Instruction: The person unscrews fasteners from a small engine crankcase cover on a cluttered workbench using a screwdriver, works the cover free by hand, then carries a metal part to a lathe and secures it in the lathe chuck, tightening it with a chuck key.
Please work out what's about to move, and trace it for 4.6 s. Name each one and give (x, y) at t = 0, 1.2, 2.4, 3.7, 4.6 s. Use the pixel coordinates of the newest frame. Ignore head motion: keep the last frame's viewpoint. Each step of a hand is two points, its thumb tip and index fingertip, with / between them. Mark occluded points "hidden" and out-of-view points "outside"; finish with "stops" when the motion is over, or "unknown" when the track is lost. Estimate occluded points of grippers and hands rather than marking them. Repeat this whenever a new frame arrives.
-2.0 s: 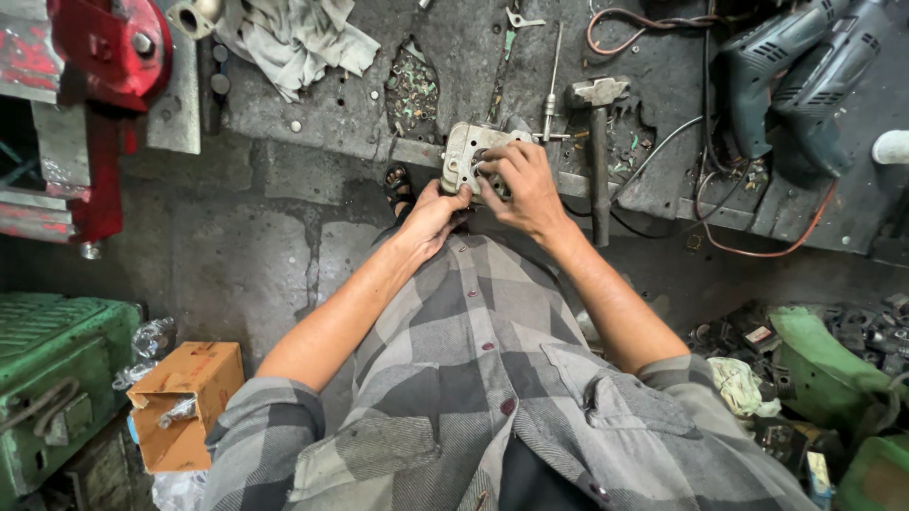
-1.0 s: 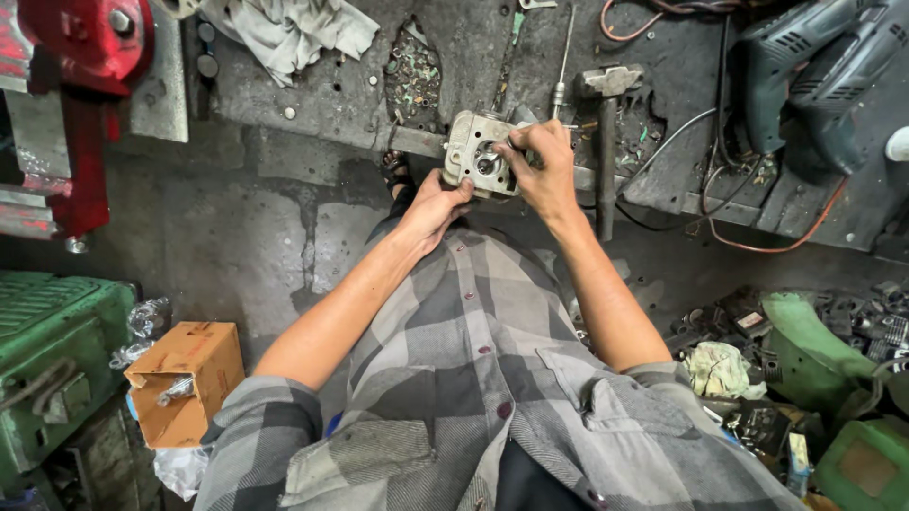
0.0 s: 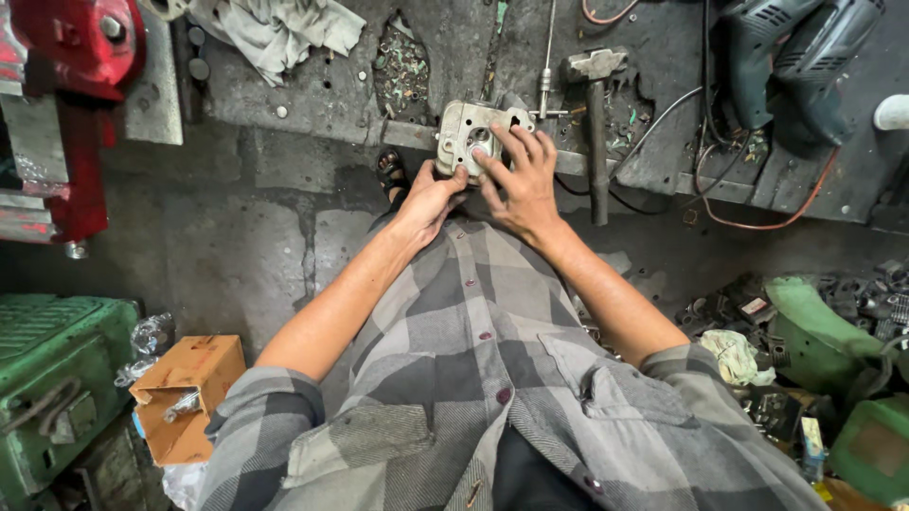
right hand: (488, 177)/(480, 151) (481, 175)/(478, 151) (476, 169)/(478, 158) (481, 162)/(492, 145) (476, 161)/(482, 142)

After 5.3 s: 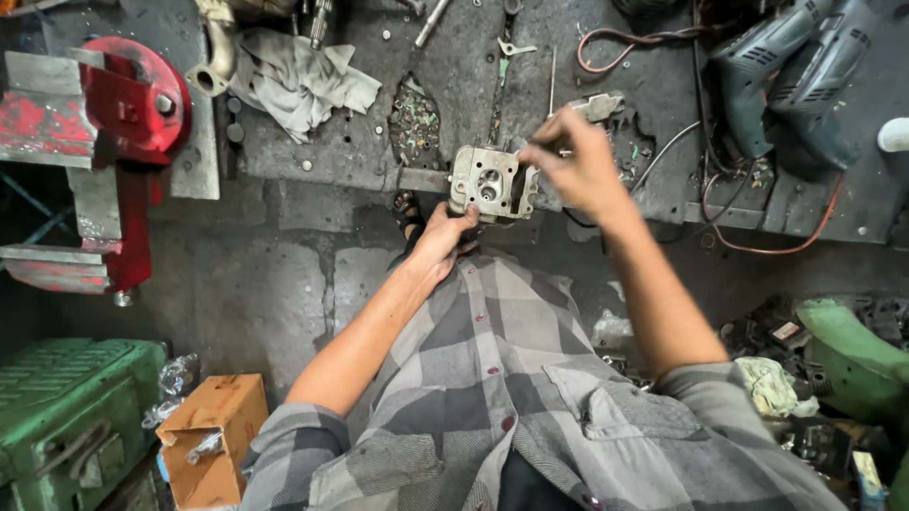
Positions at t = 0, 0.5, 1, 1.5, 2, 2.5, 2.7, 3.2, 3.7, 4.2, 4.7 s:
grey metal engine cylinder head: (493, 183) (486, 185) (483, 168) (479, 171) (482, 170) (485, 178) (483, 179) (484, 178) (482, 175) (494, 179) (487, 181)
left hand: (478, 207)/(469, 203) (475, 212)/(466, 204) (474, 200)/(475, 185) (474, 190)/(471, 177) (471, 195)/(471, 185) (473, 202)/(468, 196) (473, 203)/(467, 197) (474, 202)/(469, 198) (477, 200)/(473, 191) (476, 201)/(472, 198) (473, 204)/(467, 201)
right hand: (523, 148)/(547, 138) (493, 175)/(511, 173) (481, 194)/(490, 186) (483, 195)/(490, 185) (489, 197)/(491, 177) (493, 200)/(499, 180) (493, 200)/(501, 181) (494, 201)/(501, 183) (489, 182)/(492, 163) (674, 52)/(704, 39) (505, 170)/(523, 164)

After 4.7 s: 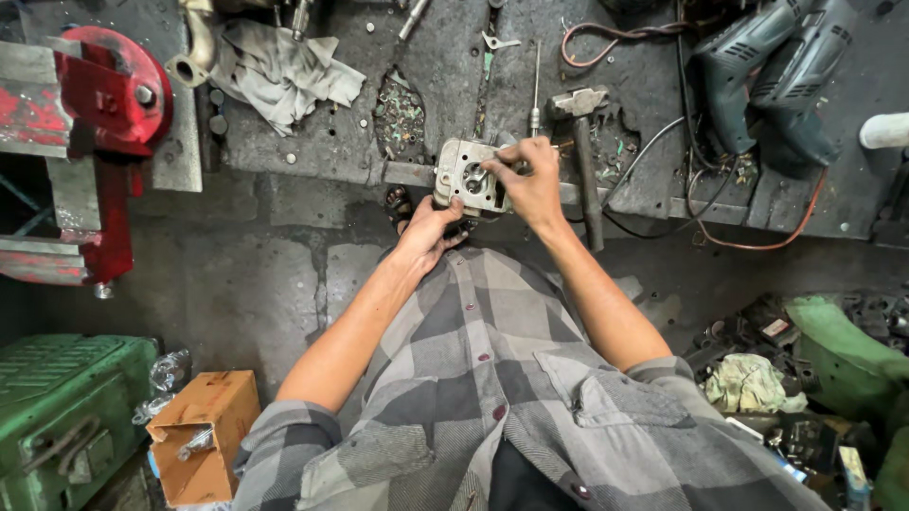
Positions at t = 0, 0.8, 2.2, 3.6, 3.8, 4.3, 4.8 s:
grey metal engine cylinder head: (476, 176) (472, 173) (474, 172) (465, 115) (480, 106) (502, 114) (495, 118)
left hand: (461, 198)/(456, 196) (458, 196)/(454, 192) (458, 198)/(451, 192) (458, 143)/(435, 150) (478, 139)/(434, 99) (505, 161)/(490, 80) (514, 167)/(484, 81)
right hand: (493, 164)/(511, 158) (485, 193)/(483, 173) (475, 206)/(471, 182) (479, 78)/(469, 68) (493, 76)/(482, 68) (513, 78)/(502, 74) (505, 67)/(495, 65)

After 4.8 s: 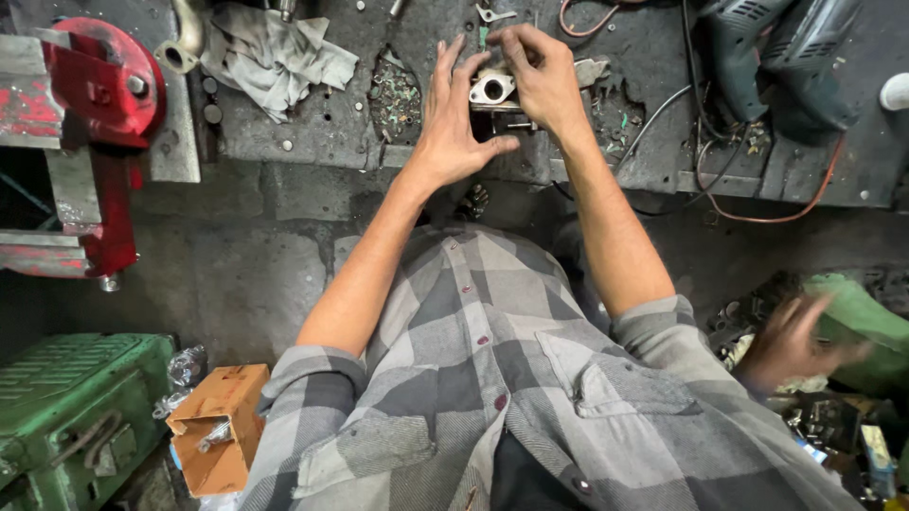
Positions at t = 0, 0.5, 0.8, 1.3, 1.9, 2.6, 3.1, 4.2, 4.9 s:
grey metal engine cylinder head: (494, 94) (481, 96) (477, 97) (478, 95) (482, 97) (469, 163) stops
left hand: (515, 145)/(481, 54) (502, 137)/(474, 61) (499, 141)/(474, 65) (491, 135)/(478, 65) (491, 114)/(451, 51) (455, 185)/(459, 181) (461, 187)/(464, 183) (464, 185)/(471, 181) (465, 180)/(471, 178)
right hand: (502, 38)/(493, 38) (498, 42)/(492, 44) (505, 37)/(494, 42) (504, 39)/(491, 42) (507, 43)/(495, 32) (480, 180)/(473, 162) (478, 189)/(476, 158) (476, 184)/(487, 154) (479, 179)/(491, 157)

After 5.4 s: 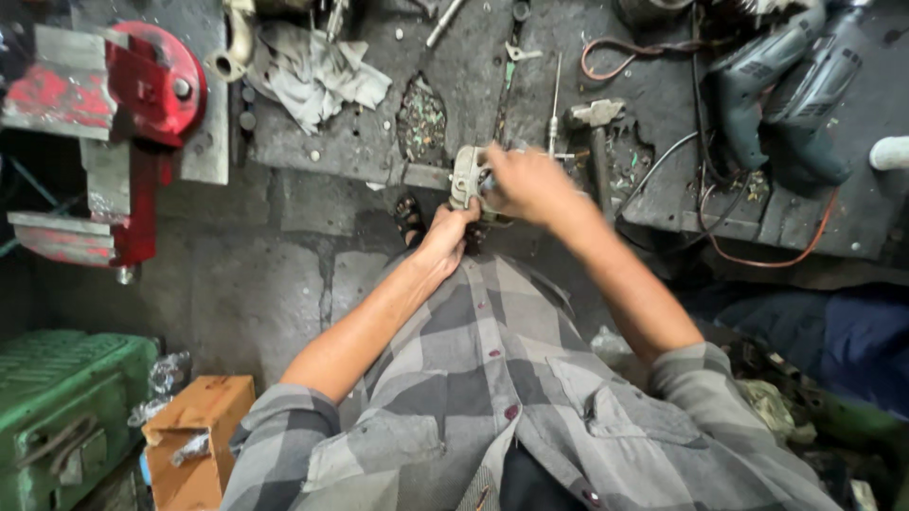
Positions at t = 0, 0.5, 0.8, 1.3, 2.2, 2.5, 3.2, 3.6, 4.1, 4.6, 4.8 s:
grey metal engine cylinder head: (483, 180) (490, 158) (520, 105) (529, 108) (529, 108) (529, 108) hidden hidden hidden hidden hidden
small steel engine valve: (487, 183) (552, 162) (584, 151) (444, 123) outside (295, 190) (328, 497) hidden hidden hidden hidden
left hand: (482, 201)/(477, 199) (475, 158)/(454, 143) (531, 69)/(533, 45) (396, 194)/(387, 180) (377, 213)/(378, 202) (414, 236)/(414, 238) (382, 384)/(388, 361) (329, 471)/(324, 456) outside outside outside
right hand: (502, 177)/(510, 142) (707, 63)/(728, 38) (572, 158)/(575, 141) (441, 132)/(442, 124) outside (467, 213)/(485, 201) (315, 499)/(336, 496) outside outside outside outside

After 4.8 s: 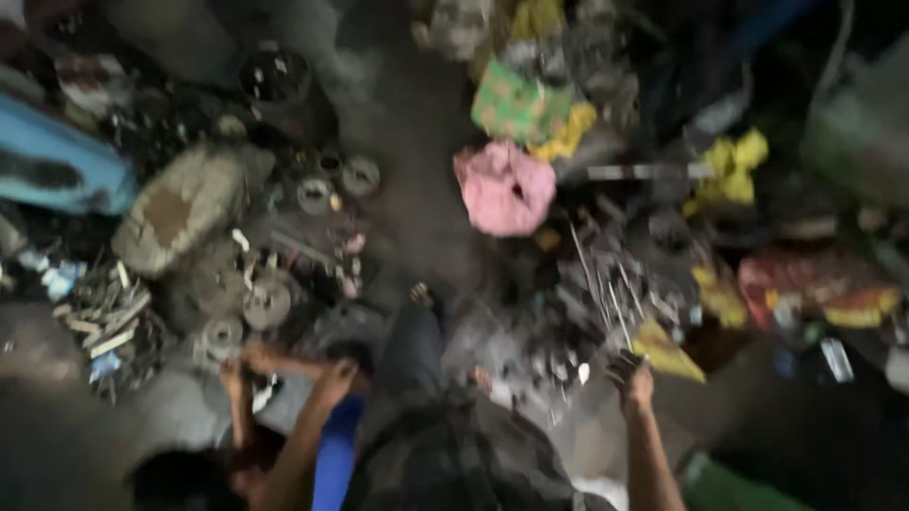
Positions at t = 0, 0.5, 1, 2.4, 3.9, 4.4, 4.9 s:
left hand: (368, 357)/(365, 350) (334, 203)/(333, 193) (274, 33)/(274, 41) outside outside outside outside
right hand: (647, 344)/(624, 341) (502, 198)/(504, 213) (446, 35)/(450, 50) outside outside outside outside

